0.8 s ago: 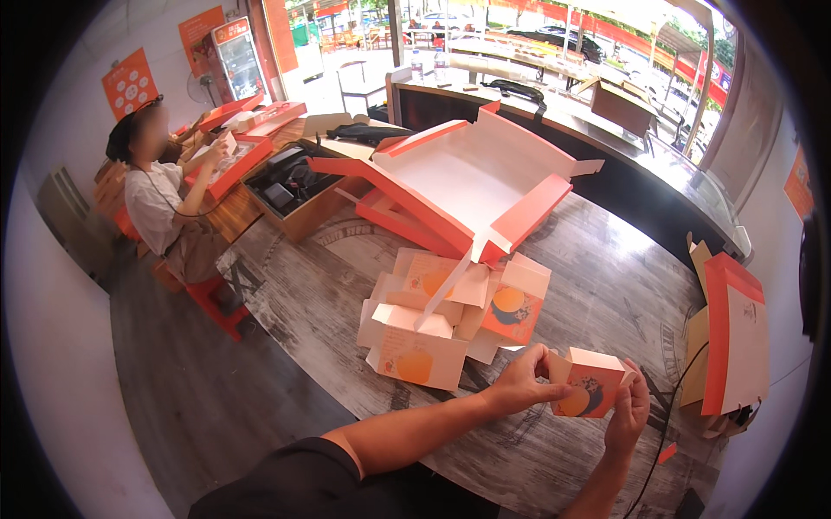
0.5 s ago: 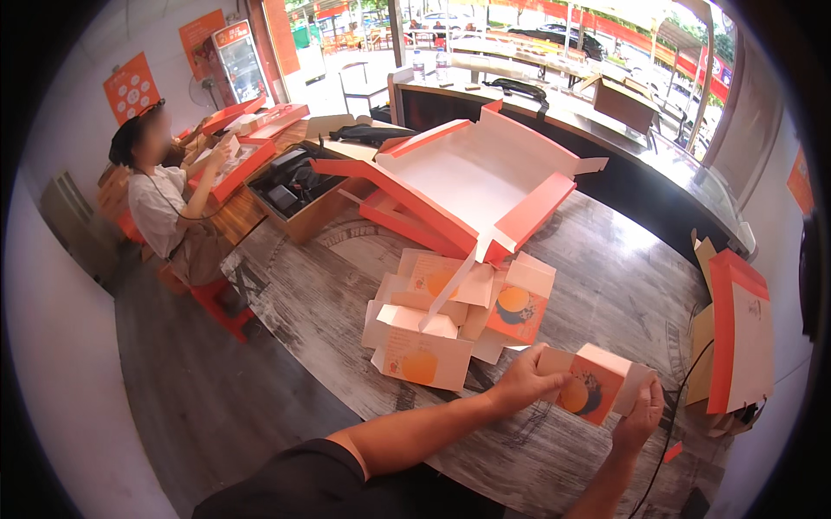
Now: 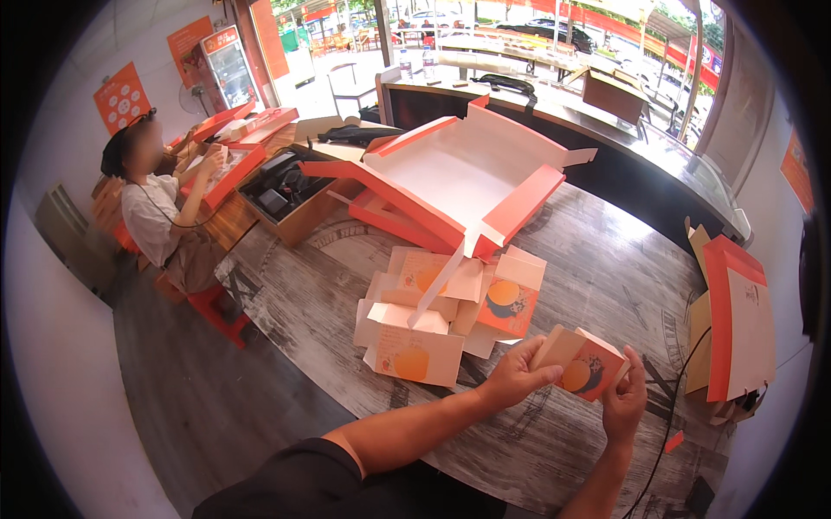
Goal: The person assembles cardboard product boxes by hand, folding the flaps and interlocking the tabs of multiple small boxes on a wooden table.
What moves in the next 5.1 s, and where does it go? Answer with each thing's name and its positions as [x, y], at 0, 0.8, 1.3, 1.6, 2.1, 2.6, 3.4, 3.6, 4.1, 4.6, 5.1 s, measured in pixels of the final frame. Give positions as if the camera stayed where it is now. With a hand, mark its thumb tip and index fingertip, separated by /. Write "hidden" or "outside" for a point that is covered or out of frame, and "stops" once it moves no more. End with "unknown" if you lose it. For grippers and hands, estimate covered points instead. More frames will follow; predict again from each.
small orange moon-print carton: [584, 365] [592, 367] [583, 368] [574, 374] [570, 383] [595, 363] [580, 356] [584, 361] [591, 344] [351, 248] [354, 280]
left hand: [561, 369]/[562, 356] [566, 380]/[569, 342] [558, 364]/[561, 329] [553, 357]/[559, 327] [554, 359]/[564, 334] [559, 361]/[552, 321] [552, 361]/[551, 323] [557, 364]/[565, 330] [544, 358]/[544, 345] [321, 257]/[317, 242] [325, 269]/[313, 254]
right hand: [610, 376]/[626, 351] [635, 367]/[627, 362] [615, 374]/[625, 360] [575, 408]/[606, 355] [586, 408]/[591, 380] [609, 379]/[612, 366] [593, 371]/[592, 364] [589, 377]/[584, 370] [619, 375]/[608, 363] [585, 368]/[583, 360] [572, 371]/[573, 361]

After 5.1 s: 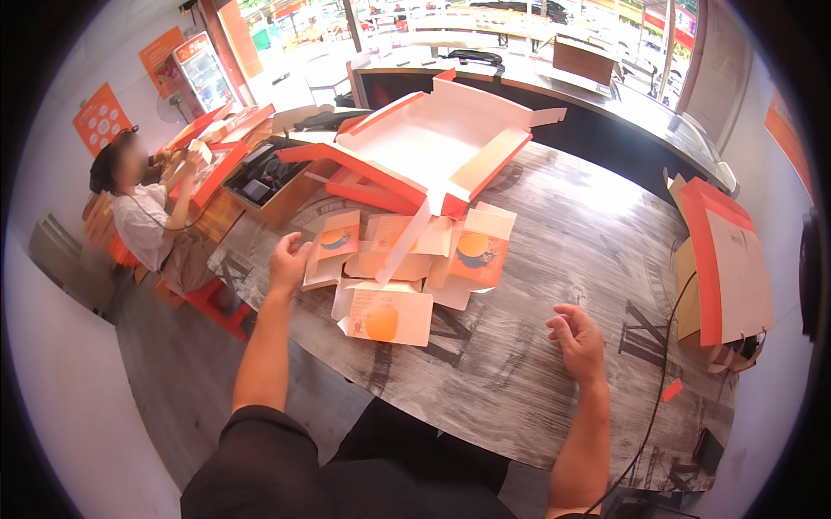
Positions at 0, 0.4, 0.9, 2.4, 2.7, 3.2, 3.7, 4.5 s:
small carton with yellow circle: [382, 314] [382, 314] [382, 314] [321, 306] [312, 312] [317, 224] [311, 228] [311, 228]
small orange moon-print carton: [475, 250] [475, 250] [478, 251] [420, 288] [420, 288] [420, 288] [410, 287] [408, 330]
small carton with yellow circle: hidden hidden hidden [483, 251] [483, 251] [483, 251] [483, 251] [525, 362]
left hand: [309, 245]/[297, 233] [444, 343]/[447, 307] [488, 298]/[495, 272] [313, 332]/[328, 292] [301, 320]/[316, 305] [301, 242]/[306, 209] [481, 309]/[482, 258] [474, 363]/[515, 341]

